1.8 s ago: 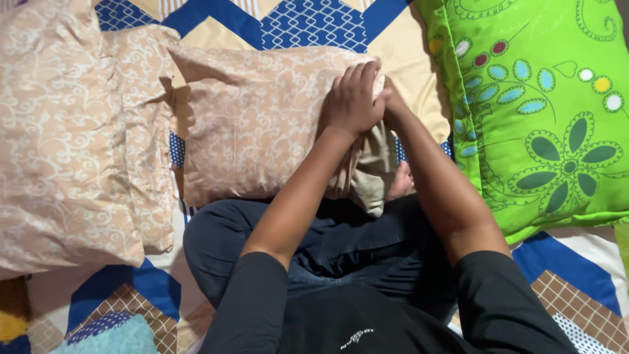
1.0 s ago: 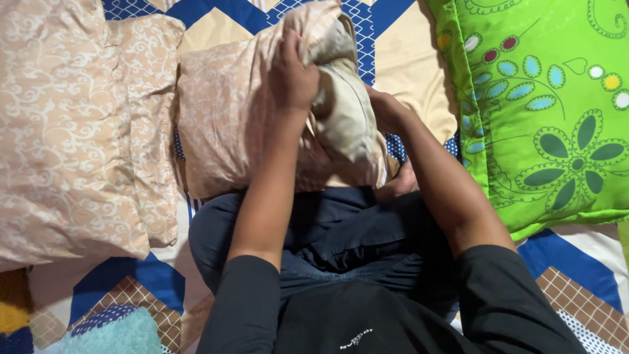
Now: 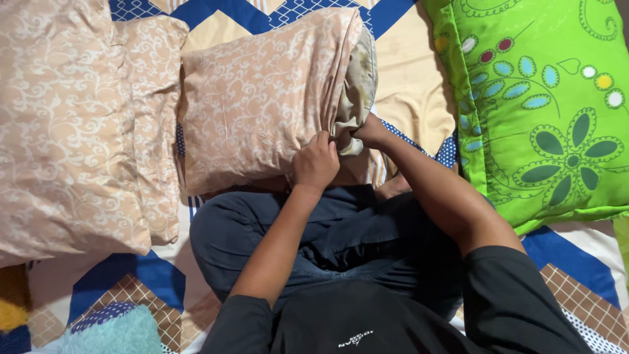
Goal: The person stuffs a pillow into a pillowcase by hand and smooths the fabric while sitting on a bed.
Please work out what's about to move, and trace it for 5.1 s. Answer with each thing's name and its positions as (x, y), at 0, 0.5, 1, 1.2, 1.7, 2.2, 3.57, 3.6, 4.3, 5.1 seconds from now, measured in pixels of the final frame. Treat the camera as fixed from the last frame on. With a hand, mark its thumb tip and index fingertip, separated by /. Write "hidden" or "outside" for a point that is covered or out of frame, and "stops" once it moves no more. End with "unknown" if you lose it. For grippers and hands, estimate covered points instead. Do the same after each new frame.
peach floral pillowcase: (265, 103) (264, 99) (278, 98) (272, 97) (280, 101) (255, 75) (272, 75) (272, 73) (278, 70) (276, 68)
stained beige pillow: (356, 88) (357, 86) (374, 79) (378, 86) (384, 133) (342, 106) (365, 89) (364, 86) (380, 70) (384, 58)
left hand: (336, 142)/(327, 141) (331, 133)/(325, 136) (382, 147)/(373, 151) (339, 132)/(333, 131) (227, 101)/(192, 105) (327, 122)/(291, 90) (323, 142)/(309, 131) (320, 141)/(308, 130) (352, 141)/(340, 141) (335, 114)/(329, 88)
right hand: (346, 131)/(344, 116) (349, 134)/(340, 118) (341, 140)/(336, 129) (375, 125)/(369, 118) (347, 92)/(375, 57) (343, 98)/(347, 72) (334, 133)/(345, 129) (337, 126)/(350, 125) (358, 102)/(348, 111) (366, 73)/(368, 63)

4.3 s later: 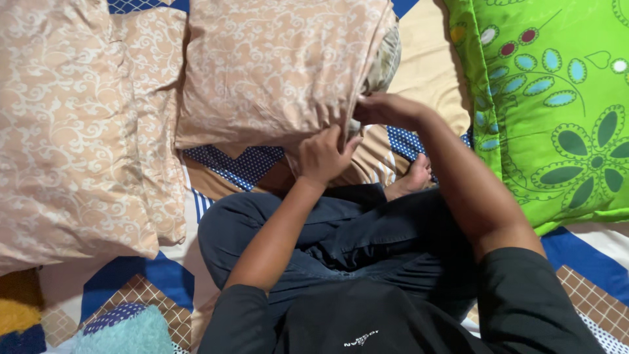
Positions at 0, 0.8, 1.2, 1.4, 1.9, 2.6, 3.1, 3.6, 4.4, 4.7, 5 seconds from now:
peach floral pillowcase: (277, 69) (275, 67) (285, 70) (289, 74) (291, 81) (275, 44) (274, 73) (275, 73) (274, 96) (277, 94) (290, 95)
stained beige pillow: (381, 67) (385, 56) (395, 57) (378, 126) (373, 145) (429, 32) (381, 45) (385, 54) (389, 85) (393, 70) (382, 152)
left hand: (353, 140)/(341, 141) (336, 113)/(330, 87) (320, 125)/(322, 101) (343, 149)/(348, 122) (231, 81)/(176, 73) (161, 99)/(136, 103) (314, 125)/(301, 107) (304, 124)/(291, 123) (322, 157)/(309, 152) (335, 131)/(315, 134) (331, 128)/(314, 132)
right hand: (359, 101)/(349, 110) (367, 72)/(369, 61) (376, 84)/(386, 76) (396, 67)/(417, 49) (384, 81)/(413, 67) (416, 60)/(431, 46) (362, 100)/(374, 75) (362, 93)/(361, 90) (353, 96)/(341, 87) (366, 75)/(355, 64) (422, 48)/(423, 44)

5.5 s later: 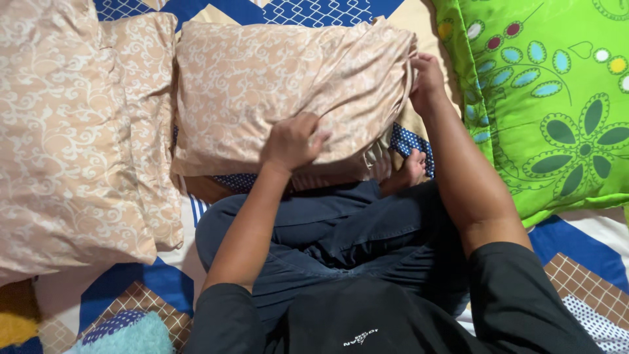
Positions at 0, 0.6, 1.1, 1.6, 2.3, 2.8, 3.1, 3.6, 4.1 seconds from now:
peach floral pillowcase: (287, 96) (275, 84) (274, 83) (269, 84) (282, 93) (287, 97) (280, 106) (282, 96) (289, 65)
stained beige pillow: (366, 131) (355, 110) (354, 120) (345, 130) hidden hidden hidden hidden (390, 96)
left hand: (331, 132)/(314, 129) (301, 115)/(307, 95) (336, 111)/(318, 104) (331, 120)/(327, 106) (360, 172)/(370, 156) (250, 66)/(224, 47) (233, 73)/(178, 70) (200, 78)/(199, 79) (221, 96)/(201, 82)
right hand: (411, 59)/(415, 52) (405, 59)/(394, 60) (373, 117)/(361, 101) (342, 109)/(339, 99) (407, 70)/(394, 66) (415, 54)/(417, 52) (359, 81)/(384, 68) (367, 80)/(372, 73) (391, 93)/(390, 82)

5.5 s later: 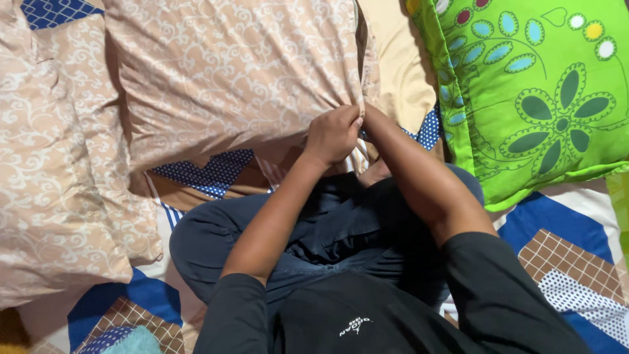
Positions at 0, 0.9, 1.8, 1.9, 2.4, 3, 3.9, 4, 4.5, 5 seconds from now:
peach floral pillowcase: (241, 71) (239, 78) (251, 89) (250, 89) (241, 90) (231, 107) (226, 107) (238, 102) (227, 110) (229, 106)
left hand: (360, 119)/(355, 117) (346, 125)/(351, 111) (363, 119)/(354, 88) (355, 114)/(350, 89) (318, 172)/(312, 160) (317, 196)/(309, 190) (263, 176)/(244, 166) (227, 156)/(203, 156) (246, 170)/(243, 175) (182, 103)/(138, 108)
right hand: (329, 110)/(328, 84) (377, 54)/(382, 49) (379, 43)/(384, 32) (382, 54)/(389, 37) (359, 47)/(357, 28) (329, 89)/(323, 79) (327, 68)/(331, 55) (335, 63)/(360, 42) (334, 57)/(329, 10) (256, 101)/(247, 89)

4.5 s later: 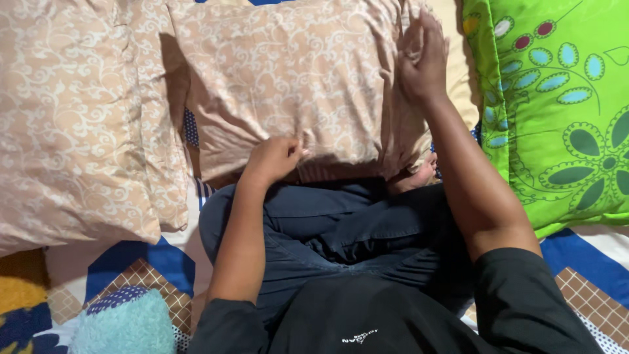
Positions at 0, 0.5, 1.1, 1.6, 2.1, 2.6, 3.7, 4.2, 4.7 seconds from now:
peach floral pillowcase: (300, 87) (302, 83) (316, 91) (314, 94) (312, 94) (309, 93) (321, 81) (326, 83) outside
left hand: (301, 147)/(296, 151) (256, 73)/(215, 69) (249, 88)/(238, 88) (223, 56)/(214, 53) (245, 62)/(240, 62) (253, 62)/(250, 62) (246, 42)/(232, 24) (266, 37)/(253, 24) (212, 2)/outside
right hand: (413, 57)/(424, 10) (332, 83)/(327, 70) (292, 26)/(299, 23) (318, 39)/(324, 42) (317, 47)/(323, 51) (313, 43)/(320, 45) (441, 17)/(441, 4) (397, 38)/(405, 14) outside

